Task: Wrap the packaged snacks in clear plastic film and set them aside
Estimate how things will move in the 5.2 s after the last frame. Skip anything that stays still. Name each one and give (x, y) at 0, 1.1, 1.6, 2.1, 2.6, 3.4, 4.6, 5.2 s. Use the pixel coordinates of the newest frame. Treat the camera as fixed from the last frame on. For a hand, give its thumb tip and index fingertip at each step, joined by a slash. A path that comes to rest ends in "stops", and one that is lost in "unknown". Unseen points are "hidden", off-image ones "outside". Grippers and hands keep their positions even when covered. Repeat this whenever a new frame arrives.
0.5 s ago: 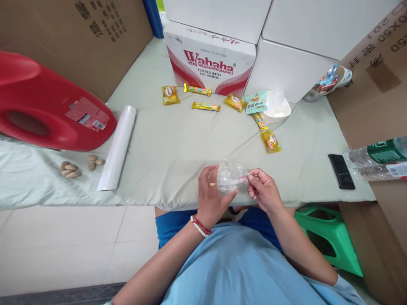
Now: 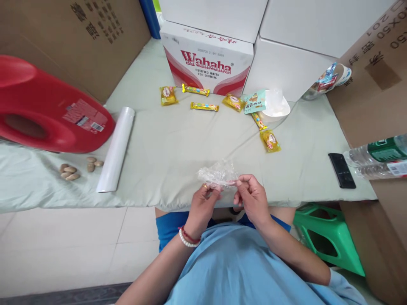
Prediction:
clear plastic film sheet: (219, 175) (227, 182) (224, 183) (221, 185) (216, 182) (222, 155) (223, 161) (227, 166)
left hand: (221, 188)/(220, 191) (200, 171)/(196, 178) (191, 168)/(191, 174) (199, 194)/(193, 191) (196, 169)/(194, 175) (196, 159)/(206, 141) (188, 171)/(185, 175) (191, 164)/(195, 162)
right hand: (239, 177)/(239, 180) (232, 200)/(227, 192) (212, 208)/(212, 195) (213, 188)/(214, 193) (229, 168)/(233, 171) (245, 149)/(251, 151) (255, 167)/(255, 170) (207, 198)/(197, 187)

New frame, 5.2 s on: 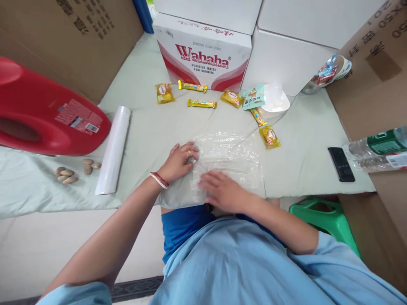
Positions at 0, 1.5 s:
left hand: (191, 162)/(196, 160) (206, 158)/(203, 143)
right hand: (208, 195)/(198, 185) (218, 138)/(216, 136)

